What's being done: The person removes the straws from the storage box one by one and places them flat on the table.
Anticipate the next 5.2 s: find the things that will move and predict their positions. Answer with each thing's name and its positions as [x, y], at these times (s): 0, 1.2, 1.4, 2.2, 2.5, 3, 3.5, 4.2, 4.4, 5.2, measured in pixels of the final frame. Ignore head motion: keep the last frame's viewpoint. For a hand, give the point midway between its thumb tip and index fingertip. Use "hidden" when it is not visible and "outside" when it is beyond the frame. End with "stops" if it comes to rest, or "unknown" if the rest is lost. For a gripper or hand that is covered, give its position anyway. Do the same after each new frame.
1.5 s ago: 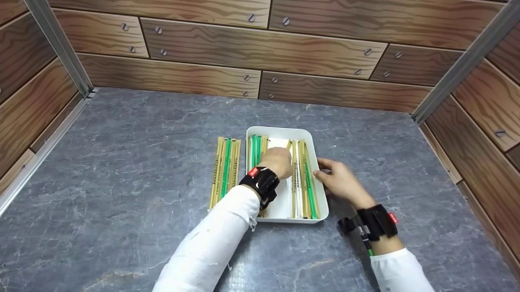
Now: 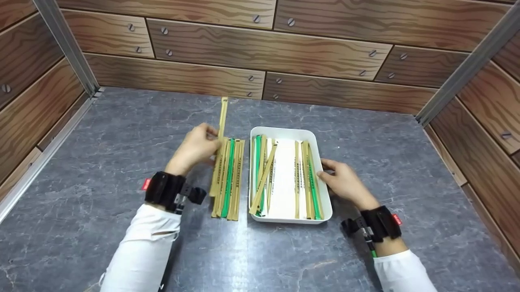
tan paper-wrapped straw: [219, 147] [214, 178] stops
tan paper-wrapped straw: [264, 178] [264, 178] [264, 178] [264, 178] [264, 178] [264, 178] [264, 178] [262, 167] [258, 161] [207, 166]
left hand: [229, 144] [222, 173] [223, 174] [226, 168] [242, 154] [274, 158] [277, 165] [271, 158] [266, 152] [217, 155]

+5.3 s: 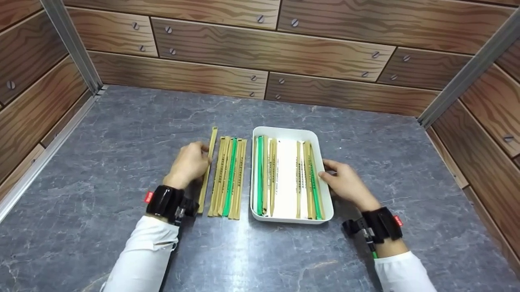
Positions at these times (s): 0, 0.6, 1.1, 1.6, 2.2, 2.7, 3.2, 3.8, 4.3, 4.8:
white paper-wrapped straw: [277, 176] [277, 176] [277, 176] [277, 176] [277, 176] [277, 176] [277, 176] [280, 177] [282, 178] [286, 159]
left hand: [217, 157] [220, 165] [218, 167] [220, 169] [220, 168] [246, 150] [286, 157] [291, 166] [291, 175] [293, 162]

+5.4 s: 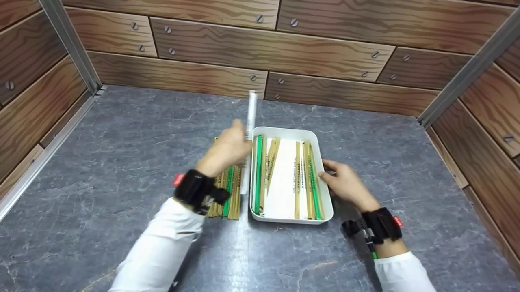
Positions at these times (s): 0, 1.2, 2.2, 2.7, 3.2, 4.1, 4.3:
white paper-wrapped straw: [249, 144] [204, 175] stops
left hand: [258, 143] [211, 175] [215, 175] [217, 169] [256, 153] [289, 164] [290, 168]

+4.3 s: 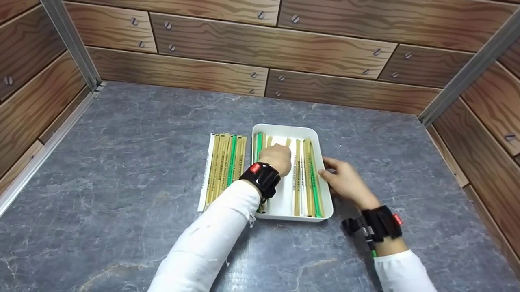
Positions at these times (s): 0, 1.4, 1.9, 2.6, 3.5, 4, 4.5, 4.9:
tan paper-wrapped straw: [276, 171] [234, 130] [198, 158] [197, 169] [200, 170] stops
left hand: [290, 165] [244, 132] [209, 155] [207, 172] [210, 171] [210, 172] [226, 156] [266, 147]

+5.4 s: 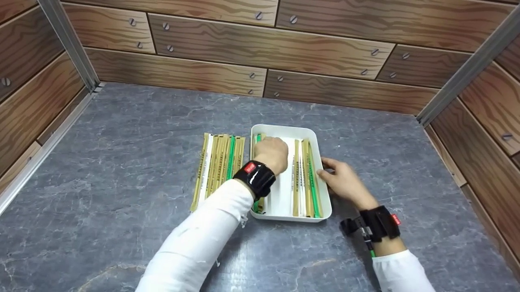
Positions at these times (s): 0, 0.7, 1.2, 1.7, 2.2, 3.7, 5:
white paper-wrapped straw: hidden hidden [267, 161] [249, 150] [205, 151] [194, 172] [191, 172]
green paper-wrapped straw: [262, 172] [268, 170] [274, 174] stops
left hand: [285, 157] [285, 161] [281, 154] [257, 149] [217, 148] [204, 169] [257, 152]

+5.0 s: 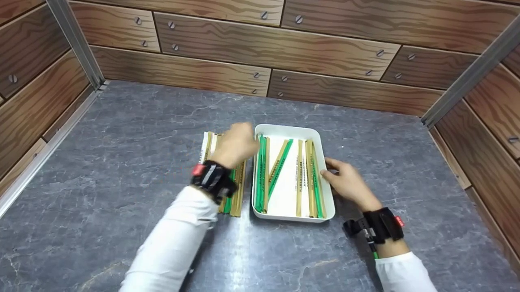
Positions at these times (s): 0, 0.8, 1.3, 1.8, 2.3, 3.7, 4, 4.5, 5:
green paper-wrapped straw: [277, 174] [278, 174] [284, 163] [278, 146] [223, 143] [194, 169] [194, 170] [193, 175] [193, 175]
left hand: [261, 152] [293, 169] [295, 165] [286, 138] [238, 141] [203, 168] [203, 168] [213, 156] [278, 155]

